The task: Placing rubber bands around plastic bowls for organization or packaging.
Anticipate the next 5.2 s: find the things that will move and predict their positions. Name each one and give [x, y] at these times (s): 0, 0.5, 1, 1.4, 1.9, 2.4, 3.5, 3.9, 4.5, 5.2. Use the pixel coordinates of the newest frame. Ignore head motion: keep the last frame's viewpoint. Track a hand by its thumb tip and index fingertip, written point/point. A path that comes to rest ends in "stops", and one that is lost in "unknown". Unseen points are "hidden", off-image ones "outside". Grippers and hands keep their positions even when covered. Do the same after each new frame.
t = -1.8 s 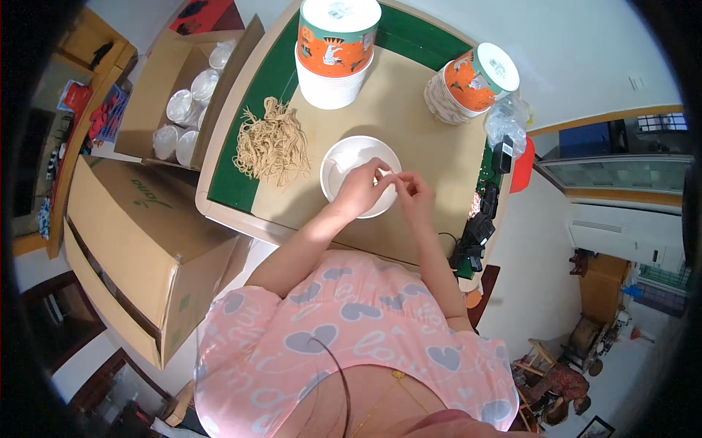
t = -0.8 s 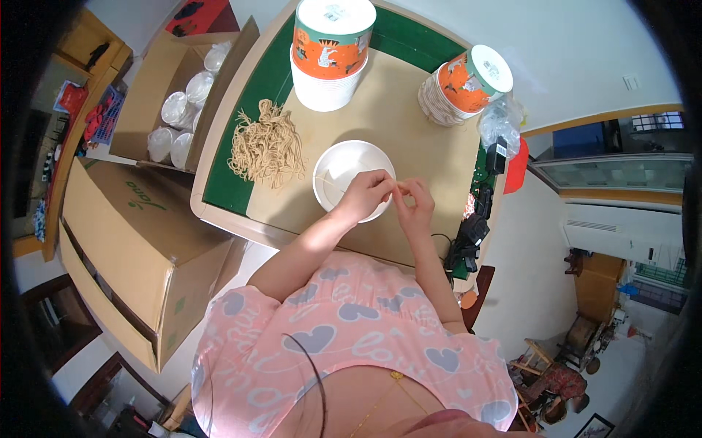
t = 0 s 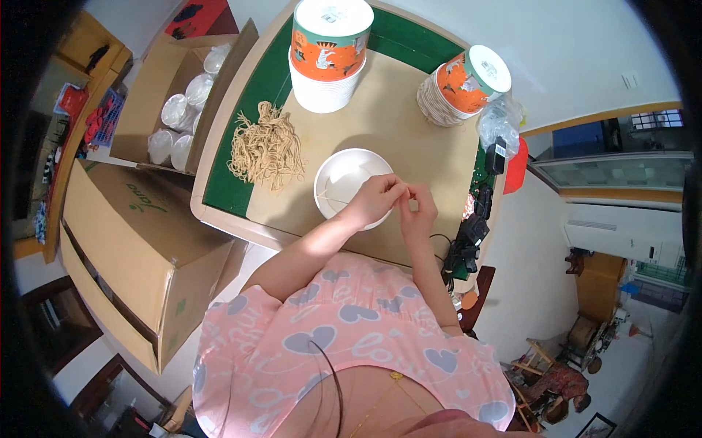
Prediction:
orange and green paper bowl, white inside: [354, 188] [363, 203] [361, 201] [362, 199] [374, 203] [373, 203] [354, 213] [357, 213] [359, 219] [360, 206]
tan elastic string: [404, 187] [401, 188] [400, 186] [400, 188] [404, 201] [401, 201] [386, 187] [396, 193] [387, 188] [398, 201]
left hand: [404, 187]/[404, 199] [396, 189]/[399, 197] [397, 186]/[399, 196] [406, 208]/[404, 212] [404, 217]/[402, 217] [393, 214]/[390, 213] [385, 184]/[380, 187] [395, 189]/[391, 196] [384, 193]/[384, 193] [328, 181]/[328, 185]
right hand: [401, 193]/[405, 188] [407, 191]/[409, 187] [401, 193]/[406, 186] [403, 191]/[406, 188] [404, 192]/[408, 189] [406, 190]/[409, 187] [387, 194]/[390, 189] [395, 198]/[399, 194] [394, 190]/[397, 183] [394, 176]/[395, 187]

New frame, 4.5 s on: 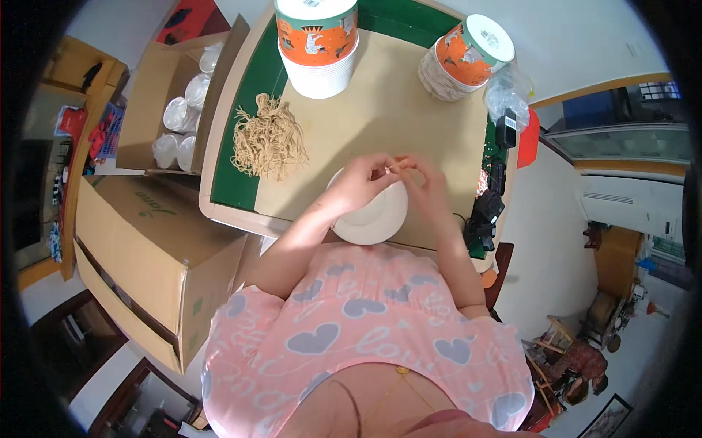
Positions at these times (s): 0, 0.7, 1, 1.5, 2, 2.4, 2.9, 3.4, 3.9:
orange and green paper bowl, white inside: [367, 204] [370, 189] [386, 171] [492, 6] [475, 54] [474, 44] stops
orange and green paper bowl, white inside: [317, 25] [317, 25] [317, 25] [317, 25] [317, 25] [317, 25] [315, 22] [320, 16] [321, 10]
tan elastic string: [394, 170] [408, 182] hidden hidden hidden hidden hidden hidden hidden
left hand: [390, 175]/[391, 175] [335, 167]/[336, 171] [355, 150]/[355, 147] [481, 52]/[498, 26] [489, 70]/[499, 53] [393, 89]/[390, 77] [317, 67]/[321, 74] [328, 62]/[330, 69] [329, 62]/[332, 71]
right hand: [402, 171]/[404, 163] [402, 156]/[404, 168] [419, 143]/[416, 154] [525, 21]/[519, 11] [508, 57]/[504, 51] [452, 0]/outside [337, 27]/[342, 20] [340, 16]/[346, 12] [346, 7]/[351, 3]

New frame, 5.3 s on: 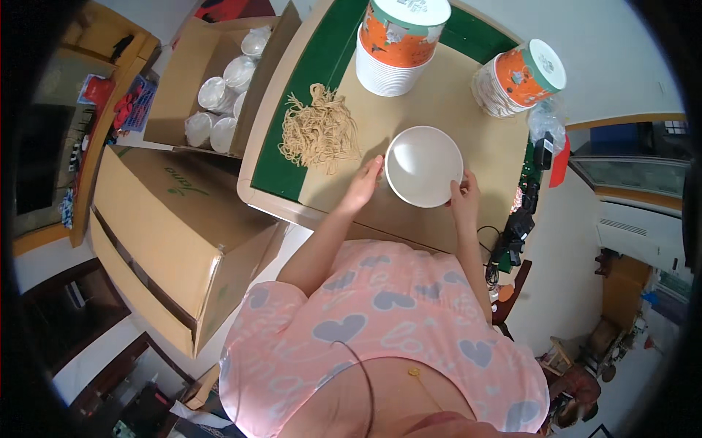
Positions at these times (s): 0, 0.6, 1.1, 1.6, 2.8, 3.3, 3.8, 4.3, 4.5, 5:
tan elastic string: hidden hidden [307, 150] [296, 104] [407, 199] [435, 222] [450, 185] [464, 194] [479, 189] [498, 175]
left hand: [376, 159]/[382, 161] [327, 123]/[327, 118] [301, 157]/[299, 158] [294, 104]/[287, 108] [402, 205]/[402, 202] [422, 227]/[424, 223] [444, 186]/[450, 185] [383, 90]/[389, 82] [470, 193]/[476, 178] [446, 176]/[447, 173]
right hand: [452, 181]/[459, 168] [481, 188]/[489, 173] [510, 235]/[509, 245] [447, 187]/[455, 198] [411, 210]/[408, 200] [468, 206]/[462, 205] [439, 208]/[452, 188] [473, 194]/[471, 195] [486, 190]/[483, 190] [535, 178]/[535, 174]

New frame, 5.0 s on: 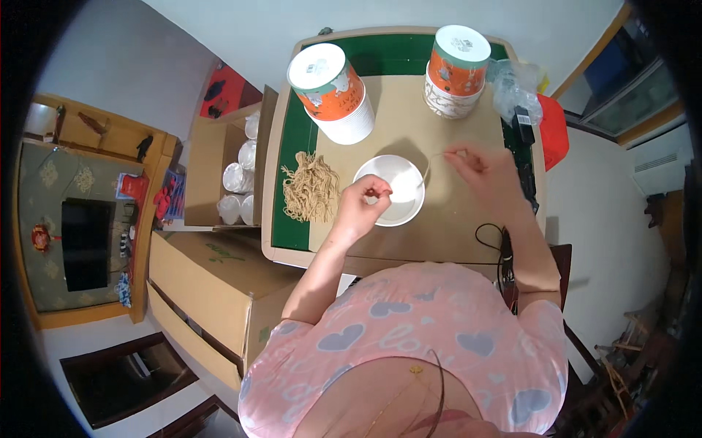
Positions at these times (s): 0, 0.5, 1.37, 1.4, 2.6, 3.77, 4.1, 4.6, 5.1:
tan elastic string: [423, 175] [423, 138] [424, 152] [431, 156] [401, 191] [440, 150] [431, 120] [457, 100] [431, 208]
left hand: [387, 195]/[387, 192] [396, 167]/[403, 168] [381, 183]/[389, 174] [390, 177]/[398, 163] [384, 191]/[386, 187] [380, 157]/[381, 150] [420, 132]/[417, 127] [440, 101]/[466, 106] [417, 208]/[417, 208]
right hand: [449, 162]/[450, 158] [458, 113]/[460, 110] [470, 137]/[471, 132] [454, 148]/[455, 141] [411, 203]/[409, 199] [461, 129]/[461, 125] [448, 119]/[451, 111] [478, 84]/[476, 76] [451, 219]/[443, 199]

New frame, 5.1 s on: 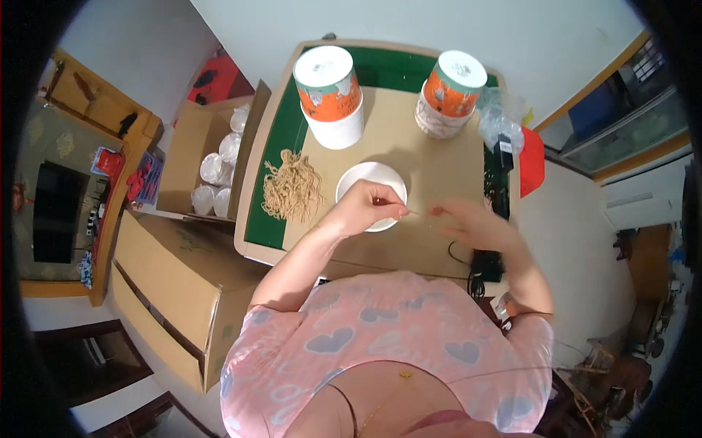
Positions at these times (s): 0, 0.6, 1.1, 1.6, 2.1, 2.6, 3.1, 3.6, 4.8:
tan elastic string: [417, 214] [382, 228] [385, 226] [391, 227] [386, 232] [389, 231] [390, 228] [387, 230] [408, 200]
left hand: [403, 213]/[403, 212] [374, 214]/[374, 233] [383, 222]/[379, 232] [386, 222]/[387, 234] [382, 234]/[379, 229] [386, 230]/[387, 240] [386, 229]/[387, 234] [385, 235]/[382, 234] [400, 204]/[402, 199]
right hand: [434, 225]/[429, 207] [388, 231]/[391, 228] [392, 231]/[392, 228] [396, 229]/[395, 227] [393, 234]/[392, 231] [393, 231]/[394, 227] [396, 230]/[397, 227] [394, 234]/[394, 230] [409, 205]/[410, 203]

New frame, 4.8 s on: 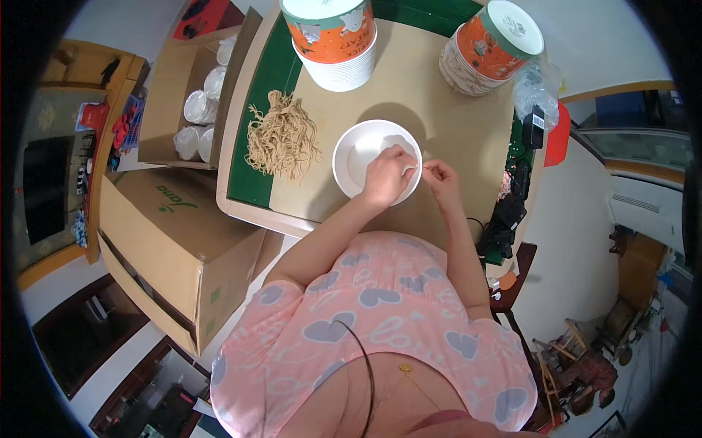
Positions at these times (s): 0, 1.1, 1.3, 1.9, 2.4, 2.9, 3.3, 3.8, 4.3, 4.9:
orange and green paper bowl, white inside: [376, 163] [372, 147] [373, 150] [385, 152] [377, 152] [382, 154] [385, 152] [380, 155] stops
tan elastic string: [420, 165] [394, 161] [399, 166] [422, 177] [413, 165] [418, 171] [417, 173] [425, 171] stops
left hand: [411, 171]/[413, 166] [380, 176]/[389, 155] [389, 177]/[397, 157] [413, 171]/[412, 169] [408, 169]/[405, 157] [415, 167]/[409, 151] [410, 160]/[407, 147] [419, 173]/[418, 171] stops
right hand: [421, 170]/[421, 168] [400, 165]/[397, 162] [403, 165]/[401, 165] [427, 179]/[426, 177] [414, 175]/[415, 152] [420, 172]/[423, 156] [419, 173]/[422, 159] [429, 167]/[428, 167] [432, 173]/[431, 157] [428, 172]/[428, 166]

